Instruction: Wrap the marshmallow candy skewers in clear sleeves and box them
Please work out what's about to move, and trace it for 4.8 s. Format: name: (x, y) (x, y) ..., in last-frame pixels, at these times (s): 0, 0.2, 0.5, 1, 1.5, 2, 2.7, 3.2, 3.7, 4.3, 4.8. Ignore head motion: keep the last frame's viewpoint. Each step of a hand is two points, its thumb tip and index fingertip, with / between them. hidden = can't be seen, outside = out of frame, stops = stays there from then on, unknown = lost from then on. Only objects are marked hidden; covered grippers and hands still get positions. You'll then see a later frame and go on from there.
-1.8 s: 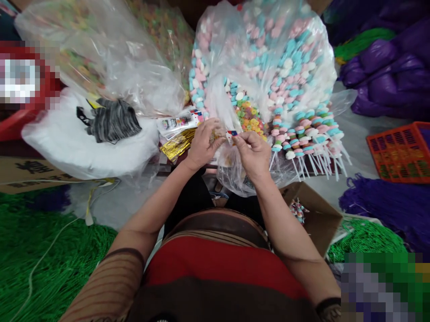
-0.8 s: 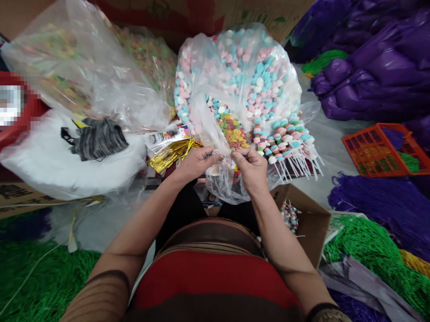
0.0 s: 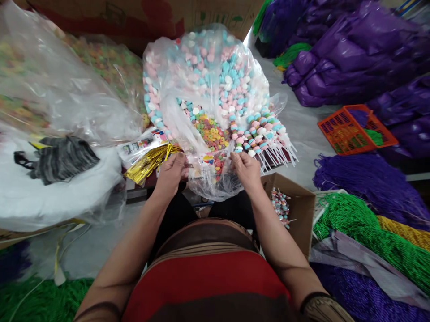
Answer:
clear printed candy sleeve: (200, 162) (200, 162) (189, 154) (189, 160) (187, 165) (195, 168) (193, 168) (193, 168) (192, 166) (203, 155) (212, 156)
pastel marshmallow skewer: (237, 139) (237, 139) (242, 140) (250, 143) (239, 134) hidden hidden hidden hidden (202, 160) (200, 169)
left hand: (185, 152)/(185, 165) (186, 155)/(187, 165) (180, 156)/(186, 162) (175, 158)/(179, 166) (174, 162)/(179, 171) (180, 168)/(187, 176) (179, 167)/(185, 178) (178, 166)/(187, 177) (180, 166)/(188, 164) (178, 140)/(188, 142) (192, 142)/(192, 157)
right hand: (230, 152)/(230, 164) (234, 157)/(238, 162) (243, 155)/(241, 160) (253, 166)/(250, 165) (261, 144)/(257, 142) (226, 117)/(223, 121) (219, 112)/(219, 117) (204, 108)/(208, 111) (214, 105)/(212, 111) (222, 169)/(221, 166) (213, 183)/(209, 183)

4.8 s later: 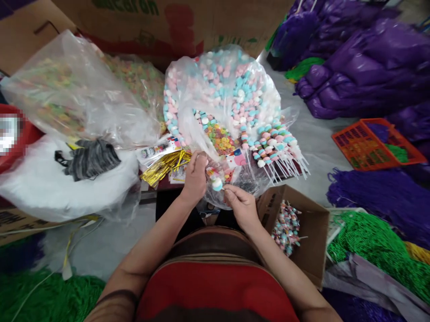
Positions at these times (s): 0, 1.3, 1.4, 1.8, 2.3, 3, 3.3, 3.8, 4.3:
clear printed candy sleeve: (225, 164) (220, 178) (224, 179) (225, 183) (222, 178) (217, 177) (220, 178) (223, 185) (225, 184)
pastel marshmallow skewer: (213, 175) (249, 158) (244, 157) (247, 157) (243, 157) (257, 178) (254, 187) (246, 190) (240, 189)
left hand: (207, 150)/(205, 164) (204, 162)/(211, 168) (210, 166)/(215, 171) (225, 188)/(215, 184) (212, 175)/(203, 186) (207, 170)/(200, 180) (211, 172)/(202, 182) (218, 178)/(203, 188) (219, 173)/(222, 169)
right hand: (224, 190)/(219, 190) (251, 176)/(243, 183) (248, 176)/(240, 182) (239, 176)/(239, 180) (240, 178)/(237, 181) (266, 193)/(260, 199) (272, 197)/(264, 200) (269, 197)/(264, 196) (263, 198)/(260, 199)

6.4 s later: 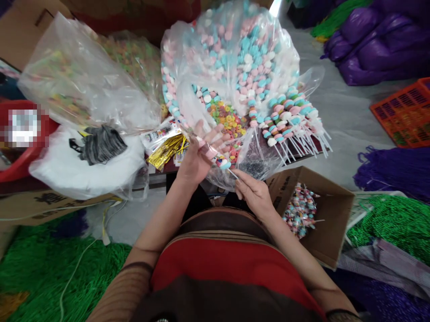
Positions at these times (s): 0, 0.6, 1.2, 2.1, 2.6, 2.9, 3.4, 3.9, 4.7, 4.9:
clear printed candy sleeve: (204, 146) (213, 153) (212, 150) (224, 140) (230, 133) (236, 138) (236, 140) (234, 141) (235, 145) (235, 145)
pastel marshmallow skewer: (213, 154) (218, 159) (217, 156) (227, 144) (230, 140) (235, 143) (234, 145) (233, 146) stops
left hand: (195, 129)/(212, 126) (216, 136)/(220, 152) (204, 132)/(213, 144) (237, 153)/(236, 152) (229, 157)/(232, 157) (234, 162)/(233, 162) (236, 163)/(233, 166) unknown
right hand: (236, 180)/(226, 169) (225, 173)/(228, 168) (228, 176)/(222, 165) (237, 167)/(235, 151) (247, 159)/(239, 155) (238, 160)/(231, 157) (238, 161)/(233, 161) stops

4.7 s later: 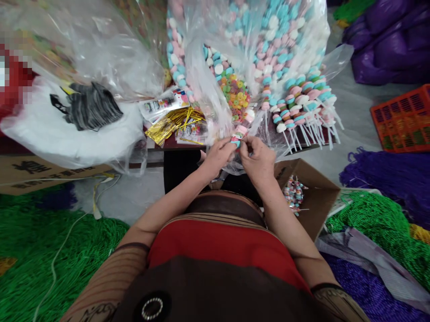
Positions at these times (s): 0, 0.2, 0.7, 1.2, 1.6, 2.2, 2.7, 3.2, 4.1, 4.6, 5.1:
clear printed candy sleeve: (245, 124) (245, 125) (254, 126) (253, 127) (256, 127) (253, 126) (249, 126) (251, 127) (248, 127) (250, 121) (240, 110)
pastel marshmallow skewer: (243, 128) (243, 129) (252, 130) (251, 130) (254, 130) (252, 129) (248, 128) (250, 129) (247, 128) (249, 123) (240, 112)
left hand: (238, 144)/(237, 148) (236, 143)/(237, 149) (242, 143)/(245, 143) (241, 147)/(243, 145) (243, 147)/(244, 139) (240, 146)/(246, 144) (240, 145)/(244, 143) (238, 143)/(241, 137) (240, 151)/(244, 149) (236, 145)/(240, 141) unknown
right hand: (242, 142)/(239, 141) (243, 144)/(240, 144) (247, 146)/(248, 148) (246, 149)/(247, 149) (248, 146)/(249, 147) (247, 147)/(246, 146) (246, 141)/(243, 141) (243, 146)/(240, 148) (246, 141)/(243, 141) (238, 150)/(235, 153) (230, 154)/(226, 158)

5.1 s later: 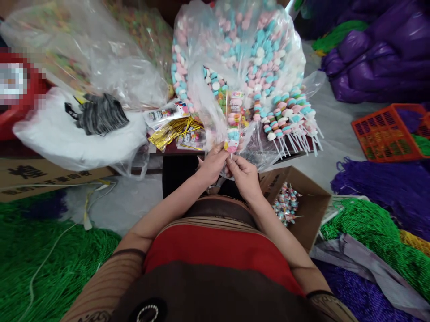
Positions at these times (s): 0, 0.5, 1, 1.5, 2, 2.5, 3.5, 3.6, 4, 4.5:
clear printed candy sleeve: (234, 120) (245, 127) (255, 125) (243, 128) (238, 125) (238, 130) (235, 128) (224, 126) (170, 114) (169, 112)
pastel marshmallow skewer: (234, 122) (245, 127) (255, 125) (243, 129) (238, 129) (237, 134) (233, 130) (222, 128) (171, 117) (169, 115)
right hand: (226, 158)/(223, 162) (245, 158)/(238, 161) (244, 164)/(239, 169) (243, 164)/(237, 171) (235, 167)/(229, 176) (262, 157)/(249, 153) (224, 126)/(226, 129) (215, 125)/(214, 128) (198, 148)/(199, 151) (200, 148)/(198, 152)

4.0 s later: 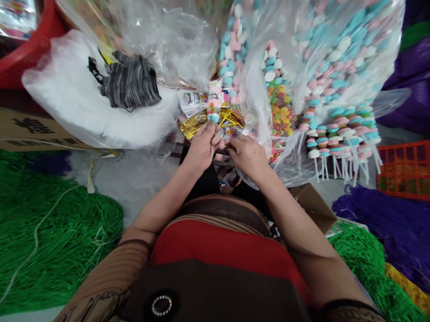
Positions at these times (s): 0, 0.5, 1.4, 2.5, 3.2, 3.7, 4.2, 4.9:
clear printed candy sleeve: (214, 101) (210, 96) (211, 96) (219, 95) (245, 109) (265, 120) (277, 129) (268, 115)
pastel marshmallow skewer: (214, 105) (209, 100) (211, 100) (218, 99) (243, 112) (263, 123) (274, 132) (266, 119)
gold twist tie: hidden hidden (228, 145) (239, 129) (245, 137) (247, 142) (253, 153) (246, 133)
right hand: (228, 146)/(226, 149) (230, 147)/(226, 150) (231, 148)/(229, 152) (237, 129)/(244, 135) (246, 140)/(241, 138) (249, 140)/(249, 149) (253, 147)/(244, 146) (251, 140)/(244, 142)

